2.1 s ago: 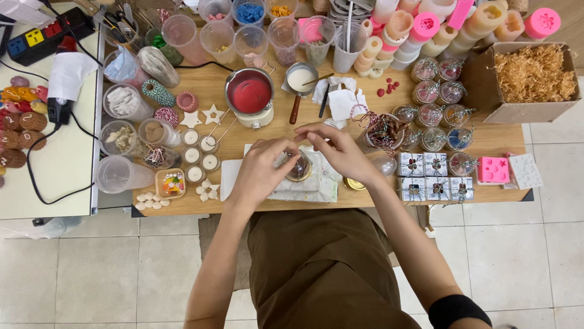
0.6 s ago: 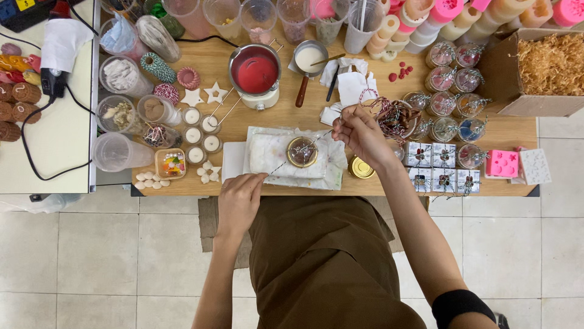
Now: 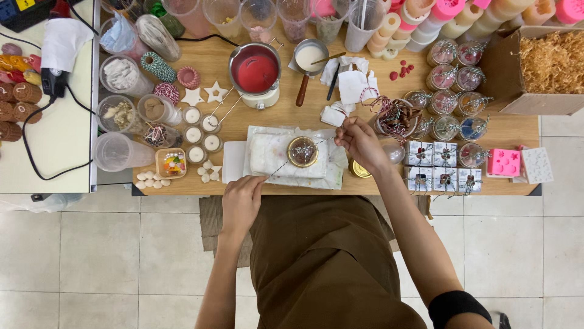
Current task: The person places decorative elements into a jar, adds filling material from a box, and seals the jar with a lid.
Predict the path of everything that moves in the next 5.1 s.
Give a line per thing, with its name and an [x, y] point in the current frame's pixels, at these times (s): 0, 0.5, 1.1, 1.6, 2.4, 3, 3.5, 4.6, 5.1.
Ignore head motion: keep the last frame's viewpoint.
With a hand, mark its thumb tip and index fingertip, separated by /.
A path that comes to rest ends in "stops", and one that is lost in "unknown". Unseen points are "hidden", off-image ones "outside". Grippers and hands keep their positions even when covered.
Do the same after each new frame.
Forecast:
left hand: [259, 184]/[262, 179] [318, 167]/[274, 139] [308, 174]/[290, 130] [289, 163]/[282, 151] [287, 155]/[293, 156] [296, 154]/[290, 149] [304, 161]/[303, 156] [298, 158]/[298, 154] [300, 163]/[298, 160]
right hand: [347, 124]/[346, 126] [332, 139]/[333, 125] [320, 154]/[320, 146] [322, 174]/[322, 167] [313, 157]/[309, 151] [311, 157]/[309, 152] [307, 157]/[302, 152] [307, 161]/[310, 158] [310, 154]/[301, 146]

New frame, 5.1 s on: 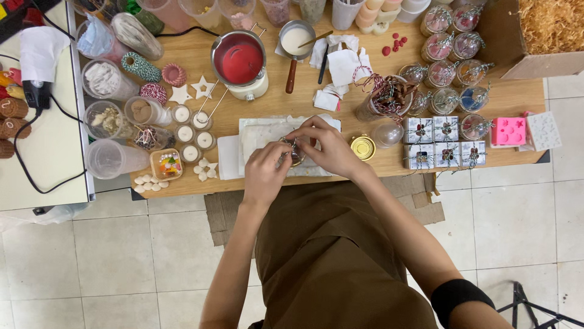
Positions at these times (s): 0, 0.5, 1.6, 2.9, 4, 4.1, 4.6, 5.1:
green and white twine piece: [290, 145] [290, 143] [291, 147] [289, 150] [295, 152] [294, 150] [296, 153] [299, 155]
left hand: [289, 155]/[287, 151] [288, 153]/[287, 150] [281, 161]/[280, 157] [283, 169]/[275, 154] [299, 176]/[279, 145] [297, 175]/[279, 146] [292, 170]/[283, 151] [286, 173]/[269, 146]
right hand: [299, 144]/[289, 136] [298, 143]/[296, 137] [304, 136]/[307, 134] [295, 141]/[295, 135] [306, 166]/[308, 139] [306, 170]/[305, 142] [304, 172]/[302, 142] [300, 175]/[295, 137]

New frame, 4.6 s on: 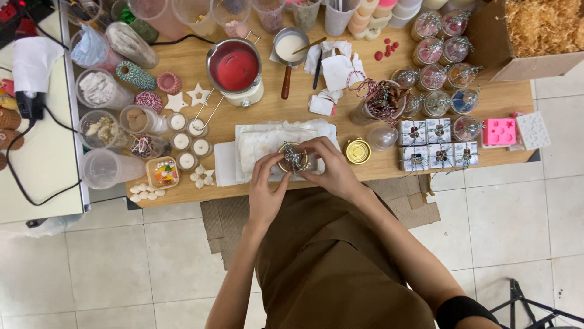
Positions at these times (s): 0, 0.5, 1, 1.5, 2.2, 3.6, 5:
clear domed jar with gold base: [292, 158] [294, 159] [347, 159] [457, 111] [401, 33] [398, 45] [398, 45]
green and white twine piece: [293, 156] [295, 159] [349, 161] [468, 115] [401, 32] [400, 43] [400, 43]
plastic cup of cinnamon sticks and twine: [381, 101] [381, 101] [381, 101] [381, 101] [381, 101] [381, 101] [369, 91]
small red wax pieces: [388, 48] [388, 48] [388, 48] [381, 41] [373, 31] [375, 16] [368, 39]
left hand: [290, 174]/[281, 155] [284, 176]/[267, 150] [324, 84]/[326, 71] [365, 63]/[381, 50] [360, 58]/[374, 43] [363, 50]/[377, 28] [298, 145]/[293, 124]
right hand: [302, 175]/[299, 145] [298, 178]/[292, 141] [355, 181]/[354, 134] [457, 123]/[487, 82] [399, 41]/[407, 9] [401, 49]/[400, 4] [360, 107]/[391, 57]

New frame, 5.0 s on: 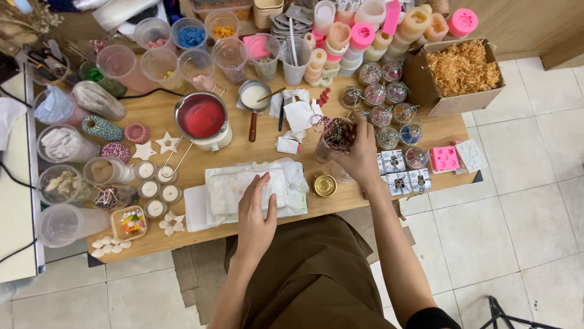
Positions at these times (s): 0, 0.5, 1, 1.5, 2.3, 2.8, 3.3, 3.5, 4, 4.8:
plastic cup of cinnamon sticks and twine: [337, 138] [279, 136] stops
round gold metal lid: [324, 186] [324, 186] [324, 186] [326, 178] [321, 172] [321, 167] [321, 164] [320, 163] [312, 177] [264, 187]
left hand: [273, 196]/[266, 175] [263, 204]/[254, 184] [264, 205]/[258, 186] [283, 200]/[279, 181] [285, 202]/[280, 183] [284, 202]/[279, 184] [284, 201]/[280, 183] [283, 202]/[278, 183] [269, 199]/[261, 179] [318, 199]/[318, 183]
right hand: [330, 154]/[353, 109] [273, 158]/[286, 108] [300, 148]/[313, 113] [334, 187]/[326, 168] [322, 185]/[321, 157] [322, 183]/[322, 153] [324, 177]/[322, 152] [325, 179]/[320, 151] [309, 196]/[308, 155] [337, 171]/[342, 140]

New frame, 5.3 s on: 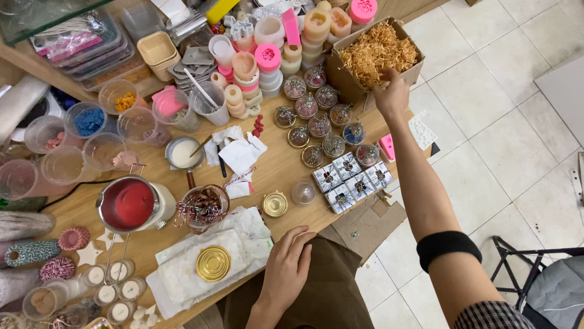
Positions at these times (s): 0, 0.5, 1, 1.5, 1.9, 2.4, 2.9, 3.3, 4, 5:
clump of tan shredded paper: hidden [388, 60] [425, 8] [292, 144] [276, 191] [275, 197] [259, 197] [265, 198] [236, 221] [205, 235]
left hand: [309, 248]/[310, 235] [292, 239]/[293, 226] [290, 236]/[290, 223] [284, 184]/[261, 154] [272, 191]/[276, 180] [275, 196]/[276, 187] [250, 198]/[256, 191] [257, 199]/[265, 194] [226, 214]/[234, 225] [197, 236]/[200, 218]
right hand: [375, 85]/[381, 73] [387, 52]/[392, 50] [434, 6]/[433, 3] [306, 137]/[299, 124] [300, 181]/[293, 170] [301, 186]/[296, 179] [318, 169]/[315, 162] [286, 202]/[273, 175] [310, 153]/[329, 171] [372, 37]/[374, 21]

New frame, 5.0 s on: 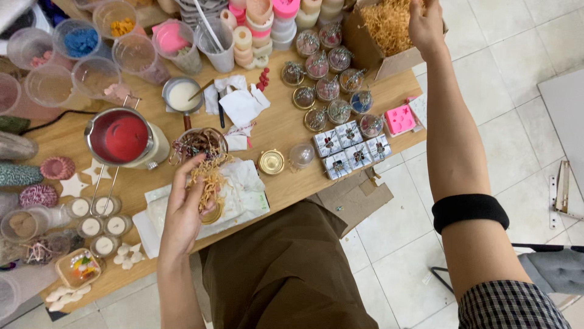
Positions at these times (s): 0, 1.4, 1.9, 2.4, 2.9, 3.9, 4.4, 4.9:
clump of tan shredded paper: [209, 181] [238, 190] [241, 185] [260, 192] [254, 216] [253, 224] [252, 229] hidden
left hand: [201, 181]/[206, 163] [233, 191]/[238, 182] [217, 174]/[237, 157] [236, 185]/[270, 168] [235, 195]/[258, 168] [231, 189]/[269, 158] [232, 204]/[261, 166] [229, 196]/[264, 167]
right hand: outside [431, 8]/[429, 12] [285, 162]/[288, 131] [259, 172]/[246, 147] [260, 202]/[239, 172] [259, 195]/[246, 175] [244, 202]/[218, 170] [242, 219]/[213, 192]

